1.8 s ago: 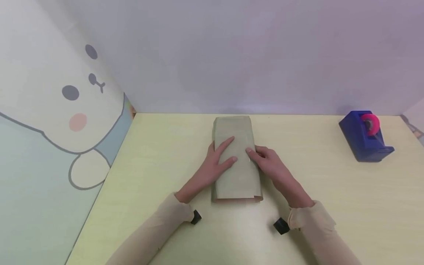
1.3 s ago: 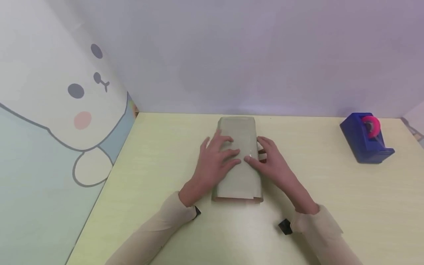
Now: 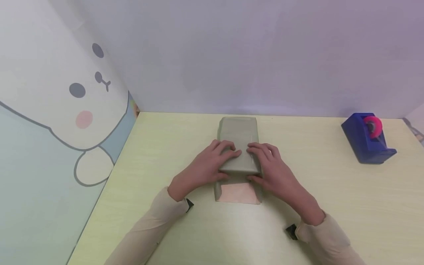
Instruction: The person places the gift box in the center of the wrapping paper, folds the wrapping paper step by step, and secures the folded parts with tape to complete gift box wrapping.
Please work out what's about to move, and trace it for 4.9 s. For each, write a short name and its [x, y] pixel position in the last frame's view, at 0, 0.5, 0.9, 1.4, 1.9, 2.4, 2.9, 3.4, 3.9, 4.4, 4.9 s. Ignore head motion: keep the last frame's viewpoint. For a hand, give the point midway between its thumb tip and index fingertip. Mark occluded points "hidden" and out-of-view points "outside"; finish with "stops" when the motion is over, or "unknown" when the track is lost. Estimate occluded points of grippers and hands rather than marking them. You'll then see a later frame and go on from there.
left hand: [235, 166] [233, 165] [234, 160] [236, 163] [237, 165] [240, 166] [241, 161] [239, 158] [237, 156] stops
right hand: [250, 166] [250, 165] [249, 166] [251, 166] [247, 166] [248, 165] [254, 166] [263, 180] [263, 196] [252, 187] [242, 190]

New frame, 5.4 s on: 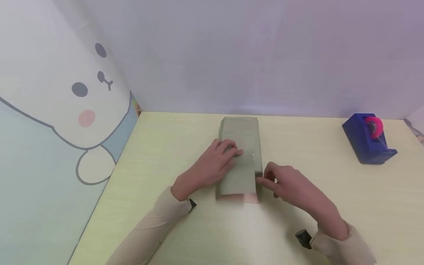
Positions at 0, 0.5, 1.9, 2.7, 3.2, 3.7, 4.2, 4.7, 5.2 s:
green and pink wrapping paper: [239, 159] [240, 159] [236, 159] [240, 158] [251, 158] [259, 158] [263, 159] [259, 158] [241, 158]
blue gift box: hidden hidden [250, 154] [250, 154] [250, 154] [250, 154] [250, 154] [257, 152] [242, 152]
left hand: [240, 157] [239, 152] [202, 119] [224, 135] [223, 133] [226, 137] [227, 138] [225, 137] [216, 132]
right hand: [262, 185] [269, 183] [253, 156] [261, 165] [280, 174] unknown

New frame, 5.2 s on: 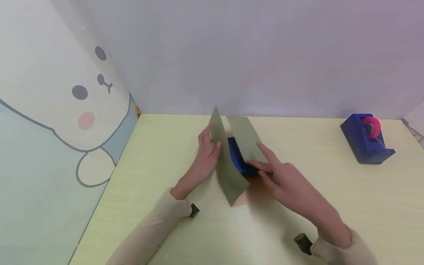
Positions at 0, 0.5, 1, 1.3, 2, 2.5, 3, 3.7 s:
green and pink wrapping paper: [240, 158] [242, 159] [248, 160] [246, 161] [244, 161] [242, 162] [240, 163] [239, 167]
left hand: [215, 133] [218, 133] [220, 136] [221, 137] [232, 146] [236, 152] [244, 155] [246, 157]
right hand: [260, 159] [247, 160] [269, 151] [259, 155] [261, 155] [267, 149] [259, 155] [256, 157]

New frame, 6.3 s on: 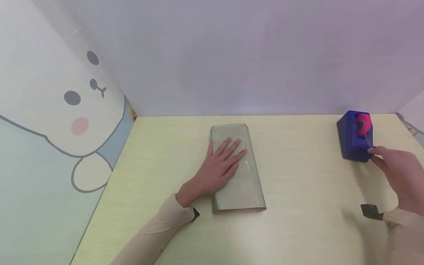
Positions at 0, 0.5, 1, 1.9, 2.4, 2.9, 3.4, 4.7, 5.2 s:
strip of clear tape: hidden hidden [349, 167] [256, 145] [243, 141] [241, 141] [244, 142] stops

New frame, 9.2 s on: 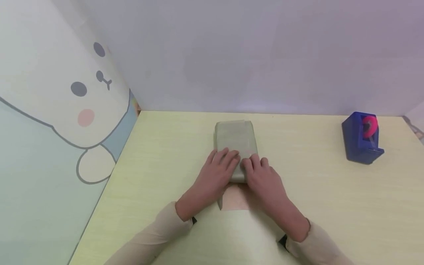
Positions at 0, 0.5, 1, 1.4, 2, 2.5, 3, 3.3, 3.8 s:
right hand: [252, 170] [244, 178] [247, 177] [249, 176] [252, 171] [258, 180] [261, 193] [264, 202] [263, 199]

